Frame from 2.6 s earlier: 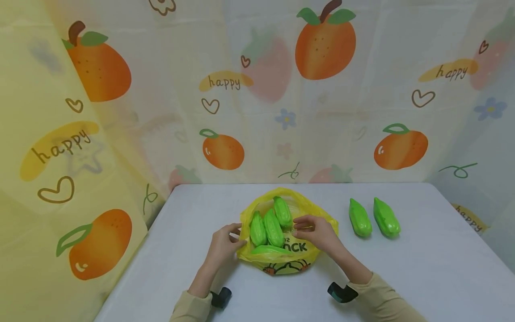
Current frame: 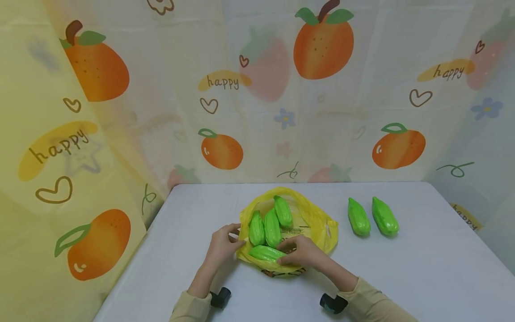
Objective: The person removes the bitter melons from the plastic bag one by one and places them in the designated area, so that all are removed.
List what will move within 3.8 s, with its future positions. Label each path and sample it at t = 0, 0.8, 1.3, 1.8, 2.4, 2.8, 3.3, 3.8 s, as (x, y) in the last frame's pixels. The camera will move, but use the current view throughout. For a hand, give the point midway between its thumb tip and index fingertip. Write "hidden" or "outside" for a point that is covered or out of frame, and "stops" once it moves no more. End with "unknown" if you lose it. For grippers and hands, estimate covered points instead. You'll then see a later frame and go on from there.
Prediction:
green bitter melon: (269, 255) (271, 251) (275, 244) (284, 232) (297, 221) (310, 219) (327, 212) (345, 209)
right hand: (271, 254) (274, 251) (276, 243) (285, 230) (300, 221) (310, 217) (327, 211) (345, 206)

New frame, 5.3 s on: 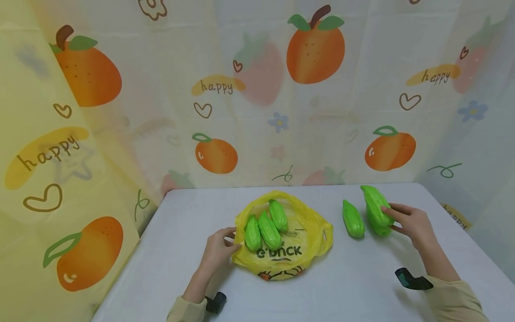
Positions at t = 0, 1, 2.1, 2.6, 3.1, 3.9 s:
green bitter melon: (378, 207) (398, 210) (404, 217) stops
right hand: (379, 205) (399, 210) (406, 216) stops

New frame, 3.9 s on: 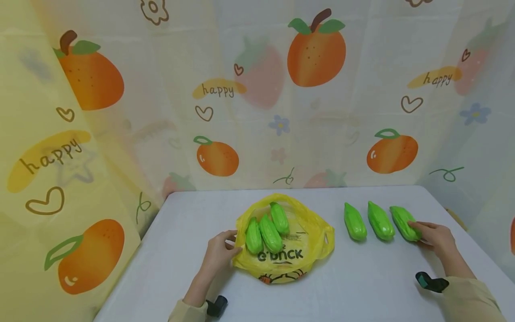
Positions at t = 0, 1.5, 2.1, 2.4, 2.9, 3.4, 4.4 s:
right hand: (407, 222) (411, 222) (415, 212) (404, 205) (381, 198) (364, 196) (321, 193)

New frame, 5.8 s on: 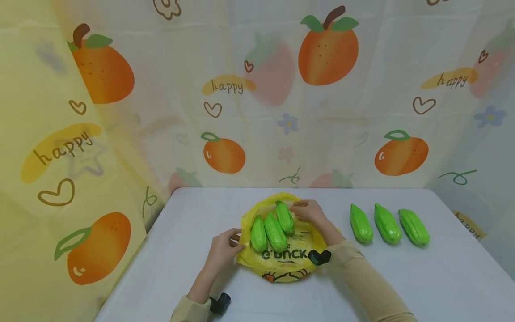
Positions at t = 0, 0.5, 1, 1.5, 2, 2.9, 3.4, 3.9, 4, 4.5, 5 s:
green bitter melon: (285, 217) (284, 218) (283, 218) (283, 219) (285, 222) (295, 222) (306, 217) (317, 216) (320, 215) (331, 218) (339, 223)
right hand: (287, 205) (282, 213) (281, 214) (280, 216) (281, 219) (292, 219) (303, 213) (313, 212) (316, 212) (327, 214) (336, 219)

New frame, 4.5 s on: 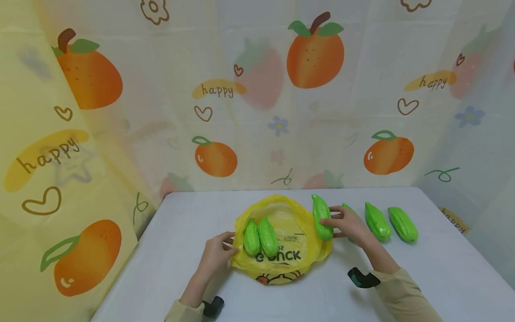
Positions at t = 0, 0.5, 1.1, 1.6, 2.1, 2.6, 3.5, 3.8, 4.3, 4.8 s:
green bitter melon: (323, 217) (330, 223) (344, 235) (354, 244) (362, 253) (366, 263) (371, 265) stops
right hand: (319, 214) (327, 219) (340, 230) (350, 238) (358, 246) (362, 257) (369, 259) stops

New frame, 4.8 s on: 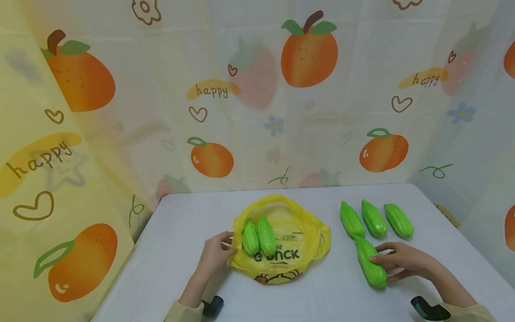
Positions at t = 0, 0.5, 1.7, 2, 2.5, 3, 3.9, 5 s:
right hand: (368, 253) (372, 243) (320, 214) (308, 216) (291, 218) (276, 222) (262, 228) (260, 230)

